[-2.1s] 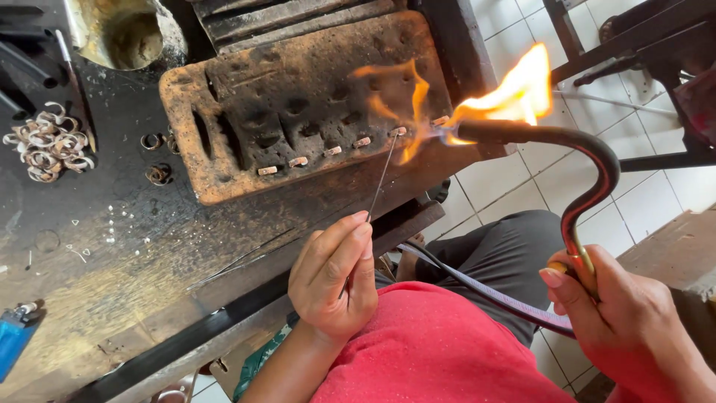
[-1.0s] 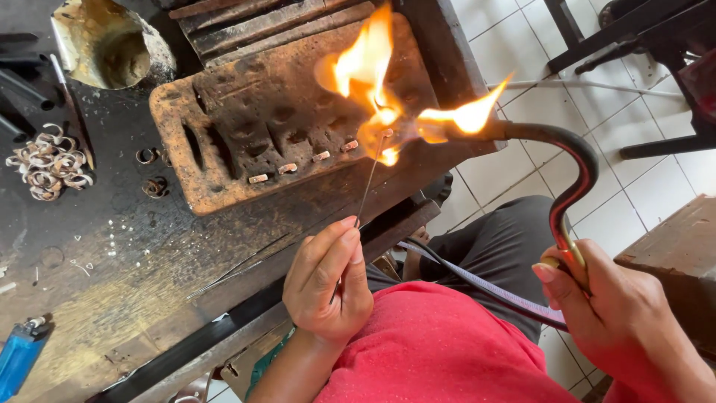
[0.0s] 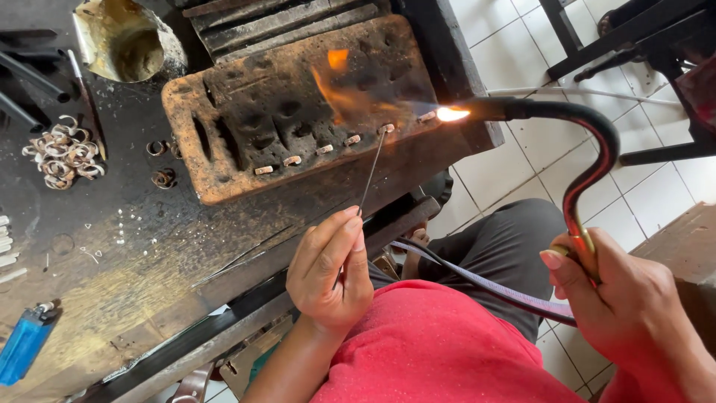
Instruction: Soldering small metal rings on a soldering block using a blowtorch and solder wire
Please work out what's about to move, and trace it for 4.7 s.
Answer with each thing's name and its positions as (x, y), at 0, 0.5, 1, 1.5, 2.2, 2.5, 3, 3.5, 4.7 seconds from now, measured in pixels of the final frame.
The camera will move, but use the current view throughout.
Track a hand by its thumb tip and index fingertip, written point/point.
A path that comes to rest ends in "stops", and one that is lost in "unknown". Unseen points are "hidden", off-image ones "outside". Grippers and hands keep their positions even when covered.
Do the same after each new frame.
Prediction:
curved-neck gas blowtorch: (609, 149) (574, 162) (586, 164) (588, 164) (609, 156) (579, 163) (589, 155) (597, 157) (639, 141)
right hand: (557, 260)/(562, 267) (544, 264)/(557, 275) (551, 265)/(571, 276) (551, 265)/(573, 280) (557, 263)/(563, 257) (541, 262)/(549, 265) (541, 259)/(559, 272) (548, 263)/(556, 270) (561, 257)/(568, 259)

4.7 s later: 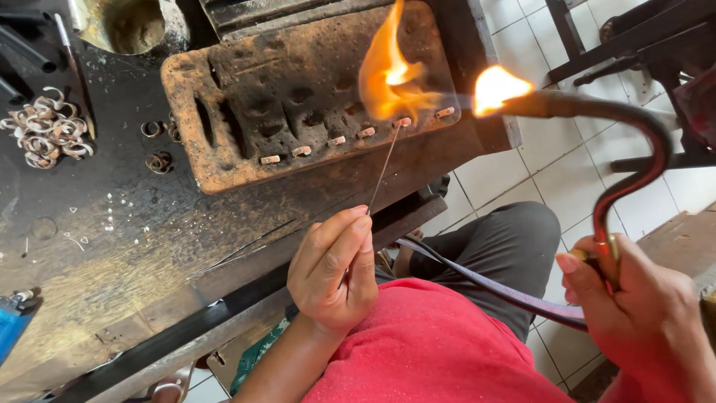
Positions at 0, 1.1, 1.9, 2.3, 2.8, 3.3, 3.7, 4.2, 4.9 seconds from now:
curved-neck gas blowtorch: (661, 150) (646, 156) (657, 152) (598, 169) (593, 168) (598, 166) stops
right hand: (571, 263)/(578, 266) (562, 266)/(570, 266) (565, 261)/(573, 271) (546, 269)/(563, 281) (543, 268)/(558, 278) (546, 269)/(556, 274) (545, 269)/(556, 272) (546, 268)/(562, 279) (549, 273)/(563, 274)

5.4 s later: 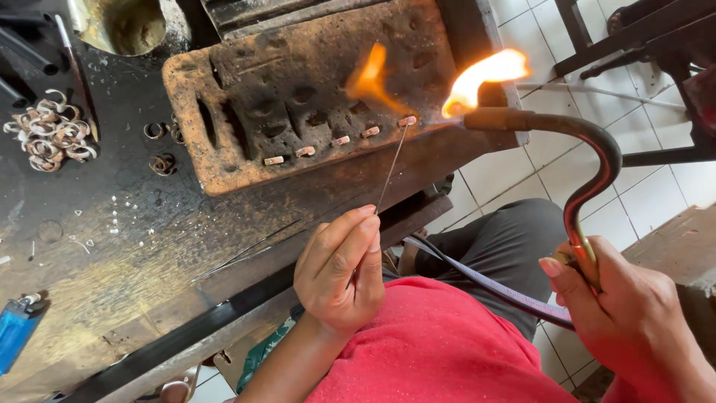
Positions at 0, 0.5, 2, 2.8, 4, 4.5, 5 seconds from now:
curved-neck gas blowtorch: (610, 163) (607, 165) (613, 162) (695, 142) (661, 109) (648, 116) (640, 133)
thin solder wire: (392, 168) (393, 167) (393, 166) (391, 167) (434, 154) (440, 158) (437, 164)
left hand: (375, 235)/(374, 223) (376, 233)/(375, 221) (376, 233)/(375, 221) (373, 237)/(372, 223) (403, 229)/(407, 214) (414, 225)/(417, 212) (414, 224)/(418, 214)
right hand: (556, 268)/(569, 276) (555, 268)/(571, 280) (557, 270)/(569, 274) (583, 255)/(582, 270) (611, 228)/(619, 243) (599, 236)/(591, 231) (584, 243)/(591, 252)

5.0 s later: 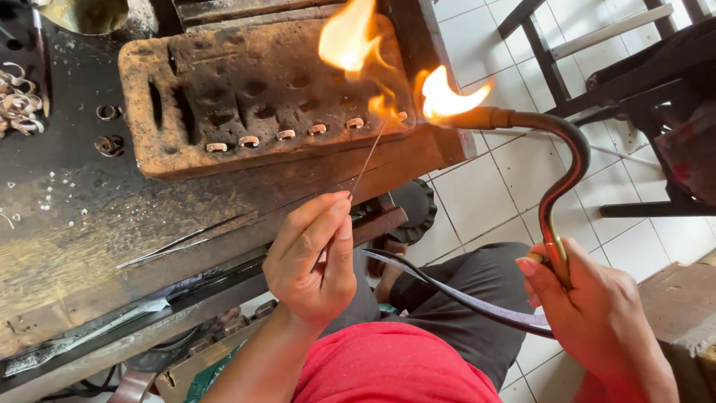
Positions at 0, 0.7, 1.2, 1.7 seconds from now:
curved-neck gas blowtorch: (581, 157) (600, 159) (618, 156) (599, 164)

